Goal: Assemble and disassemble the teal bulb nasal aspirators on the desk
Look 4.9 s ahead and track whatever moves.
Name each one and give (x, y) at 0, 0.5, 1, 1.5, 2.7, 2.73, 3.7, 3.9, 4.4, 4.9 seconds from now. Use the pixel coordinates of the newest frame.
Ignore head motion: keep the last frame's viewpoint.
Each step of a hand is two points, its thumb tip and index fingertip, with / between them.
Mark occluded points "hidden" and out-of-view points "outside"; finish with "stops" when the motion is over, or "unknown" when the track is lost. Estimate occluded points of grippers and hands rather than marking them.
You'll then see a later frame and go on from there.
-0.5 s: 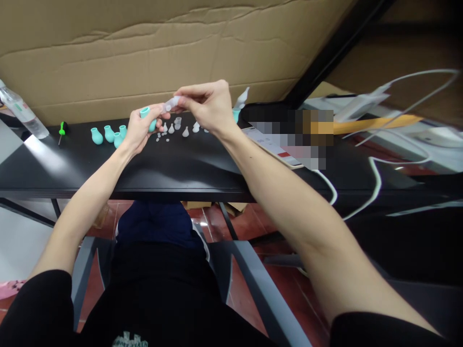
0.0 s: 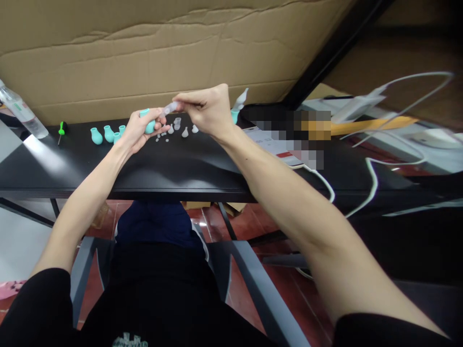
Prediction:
clear aspirator chamber: (168, 109) (165, 108) (165, 111) (160, 112) (160, 125) (161, 125) (161, 133) (163, 133) (162, 131) (160, 128)
white nozzle tip: (176, 105) (172, 106) (173, 110) (164, 108) (167, 124) (168, 124) hidden hidden hidden hidden
left hand: (165, 107)/(160, 118) (163, 102)/(157, 116) (163, 109)/(158, 116) (164, 95)/(158, 109) (162, 127)/(157, 136) (161, 128)/(157, 136) (151, 131)/(155, 129) (153, 129)/(156, 128) (152, 125)/(155, 128) (156, 133)/(154, 130)
right hand: (168, 107)/(175, 106) (160, 110)/(168, 111) (162, 113)/(171, 111) (157, 111)/(164, 115) (162, 130)/(161, 129) (162, 130)/(161, 130) (163, 137)/(171, 142) (162, 135)/(173, 139) (153, 127)/(164, 136) (161, 132)/(157, 135)

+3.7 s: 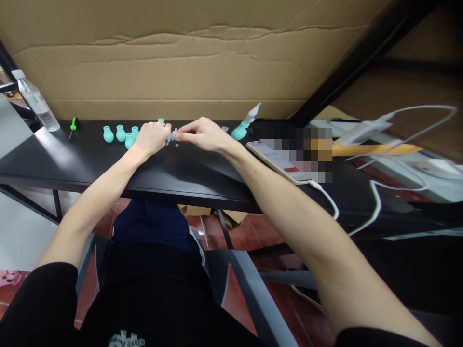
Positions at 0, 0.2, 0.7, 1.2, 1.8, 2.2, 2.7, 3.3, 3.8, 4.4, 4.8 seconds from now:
teal bulb: hidden hidden hidden hidden (162, 128) (185, 115) (224, 125) (226, 133) (228, 133) stops
clear aspirator chamber: (172, 136) (174, 135) (173, 134) (171, 131) (171, 125) (200, 102) (232, 110) (236, 120) stops
white nozzle tip: hidden hidden hidden hidden (179, 123) (213, 90) (239, 96) (245, 110) (246, 112) (243, 110) (243, 110)
left hand: (161, 133)/(165, 131) (163, 131)/(166, 131) (163, 127)/(164, 130) (165, 135)/(163, 133) (167, 126)/(167, 122) (185, 129)/(182, 99) (165, 120)/(162, 111) (153, 130)/(156, 126) (154, 131)/(160, 118) (155, 133)/(160, 121) (146, 136)/(145, 123)
right hand: (173, 139)/(180, 145) (172, 138)/(182, 143) (164, 129)/(174, 139) (171, 135)/(167, 137) (164, 127)/(167, 130) (189, 92)/(191, 105) (233, 106)/(232, 101) (237, 122)/(237, 113) (245, 110)/(244, 108) (272, 83)/(262, 82) (271, 79)/(259, 79)

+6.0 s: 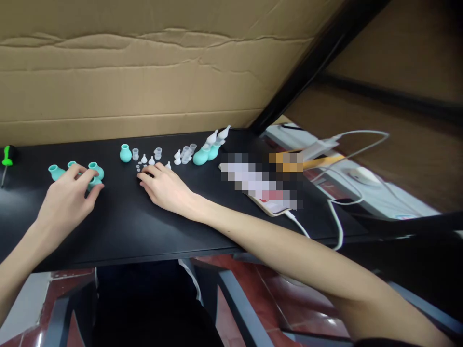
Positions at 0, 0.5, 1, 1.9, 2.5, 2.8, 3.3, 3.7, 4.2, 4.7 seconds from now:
teal bulb: (90, 180) (118, 184) (123, 193) stops
clear aspirator chamber: (158, 153) (158, 153) (158, 153) (163, 151) (145, 182) (148, 162) (133, 155) (138, 161) (138, 163) (143, 164)
left hand: (97, 182)/(101, 178) (121, 184)/(118, 180) (127, 192)/(126, 189) (123, 196)/(129, 189) (144, 193)/(144, 168) (154, 170)/(150, 157) (140, 165)/(138, 154) (151, 172)/(140, 154) (146, 173)/(140, 162) (143, 169)/(143, 165)
right hand: (143, 181)/(136, 183) (154, 183)/(149, 190) (171, 158)/(169, 159) (162, 155)/(161, 161) (146, 175)/(150, 179) (153, 165)/(153, 162) (148, 168)/(155, 159) (134, 173)/(146, 165) (137, 169)/(145, 166) (135, 182)/(151, 170)

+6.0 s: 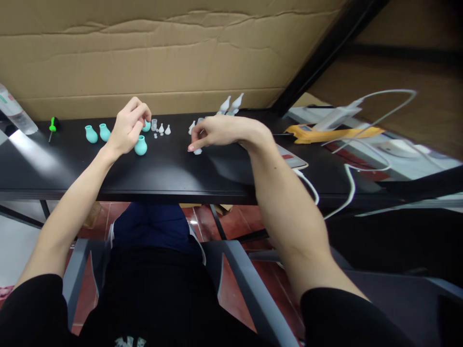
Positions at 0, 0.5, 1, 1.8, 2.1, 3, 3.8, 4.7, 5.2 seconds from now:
white nozzle tip: (197, 149) (192, 152) (187, 146) (188, 127) (188, 121) (186, 114) (184, 117) (182, 117) (183, 107)
left hand: (145, 115)/(149, 126) (152, 120)/(151, 130) (167, 143)/(167, 149) unknown
right hand: (185, 150)/(196, 149) (187, 150)/(190, 150) (183, 144)/(186, 144) (170, 122)/(190, 121) (173, 112)/(193, 113) (174, 120)/(190, 109) (174, 118)/(190, 110) (173, 117)/(190, 111) (174, 111)/(193, 101)

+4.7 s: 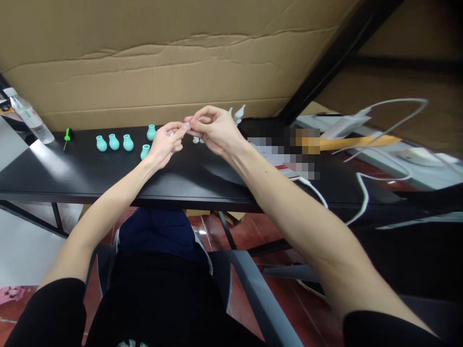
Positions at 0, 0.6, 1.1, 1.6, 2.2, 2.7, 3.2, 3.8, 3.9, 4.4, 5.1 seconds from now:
teal bulb: (145, 152) (145, 152) (145, 152) (145, 152) (145, 152) (145, 152) (145, 153) (153, 144) (151, 144) (153, 149) (159, 155)
clear aspirator chamber: hidden hidden (175, 141) hidden hidden (168, 134) (171, 132) (165, 135) (165, 136) (162, 147) (166, 155)
white nozzle tip: (187, 126) (188, 118) (180, 134) hidden hidden (174, 131) (180, 122) (176, 130) (176, 130) hidden hidden
left hand: (189, 124)/(181, 128) (188, 114)/(178, 120) (174, 106)/(180, 122) (169, 107)/(179, 123) (179, 109)/(180, 124) unknown
right hand: (179, 127)/(195, 121) (179, 122)/(198, 112) (172, 142)/(185, 131) (171, 140)/(184, 131) (175, 139)/(177, 141) (166, 145)/(169, 134) (169, 124)/(176, 122) (163, 138)/(168, 134) (163, 139)/(167, 135) (159, 150)/(159, 149) (153, 151)/(162, 154)

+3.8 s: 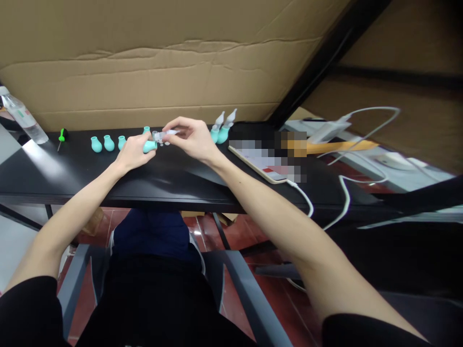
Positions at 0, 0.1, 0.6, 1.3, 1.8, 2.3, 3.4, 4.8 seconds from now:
teal bulb: (148, 147) (147, 146) (148, 151) (154, 158) (152, 155) stops
clear aspirator chamber: (160, 138) (160, 139) (157, 149) (161, 158) (160, 156) (158, 149) (159, 150) (159, 145)
white nozzle tip: (171, 133) (171, 133) hidden hidden (167, 156) hidden (164, 146) (166, 141)
left hand: (150, 151)/(152, 146) (150, 150)/(149, 147) (146, 153)/(148, 145) (147, 156)/(150, 154) (146, 151)/(150, 152) (154, 156)/(156, 157) (163, 156)/(157, 156) (161, 147)/(158, 153)
right hand: (157, 140)/(163, 137) (158, 141)/(162, 138) (154, 152)/(154, 152) (149, 153)/(157, 156) (150, 150)/(159, 155) (152, 148)/(157, 152) (157, 148)/(162, 150) (156, 146)/(159, 145)

